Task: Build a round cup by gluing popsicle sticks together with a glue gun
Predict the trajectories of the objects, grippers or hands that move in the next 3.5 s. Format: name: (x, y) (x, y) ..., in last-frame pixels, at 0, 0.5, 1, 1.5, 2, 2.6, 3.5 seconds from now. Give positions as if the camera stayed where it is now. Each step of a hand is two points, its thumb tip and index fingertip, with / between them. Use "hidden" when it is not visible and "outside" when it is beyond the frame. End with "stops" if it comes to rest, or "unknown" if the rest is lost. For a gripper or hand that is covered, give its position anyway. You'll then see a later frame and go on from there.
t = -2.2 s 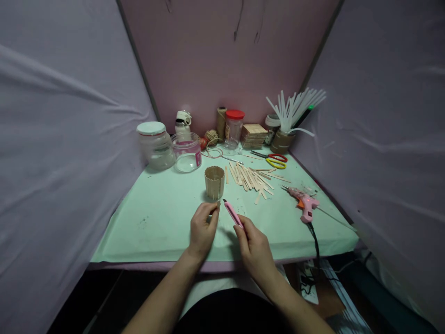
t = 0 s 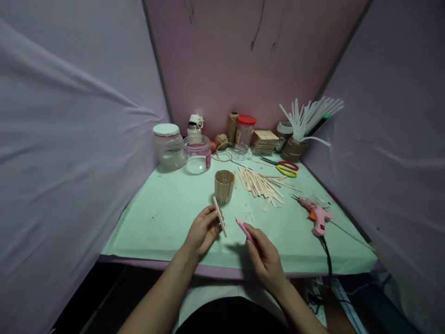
pink utility knife: (244, 230) (233, 244) (231, 245) (253, 214) (258, 211) (228, 237) (228, 236)
wooden popsicle stick: (220, 216) (219, 216) (219, 219) (238, 246) (241, 225) (219, 211) (220, 212)
left hand: (219, 211)/(217, 210) (219, 211)/(217, 209) (222, 211)/(219, 215) (244, 232)/(241, 236) (242, 227)/(236, 240) (219, 210)/(215, 226) (220, 212)/(214, 226)
right hand: (249, 243)/(242, 226) (242, 251)/(233, 240) (240, 251)/(232, 239) (245, 218)/(248, 228) (255, 218)/(251, 218) (232, 242)/(232, 244) (232, 240)/(233, 243)

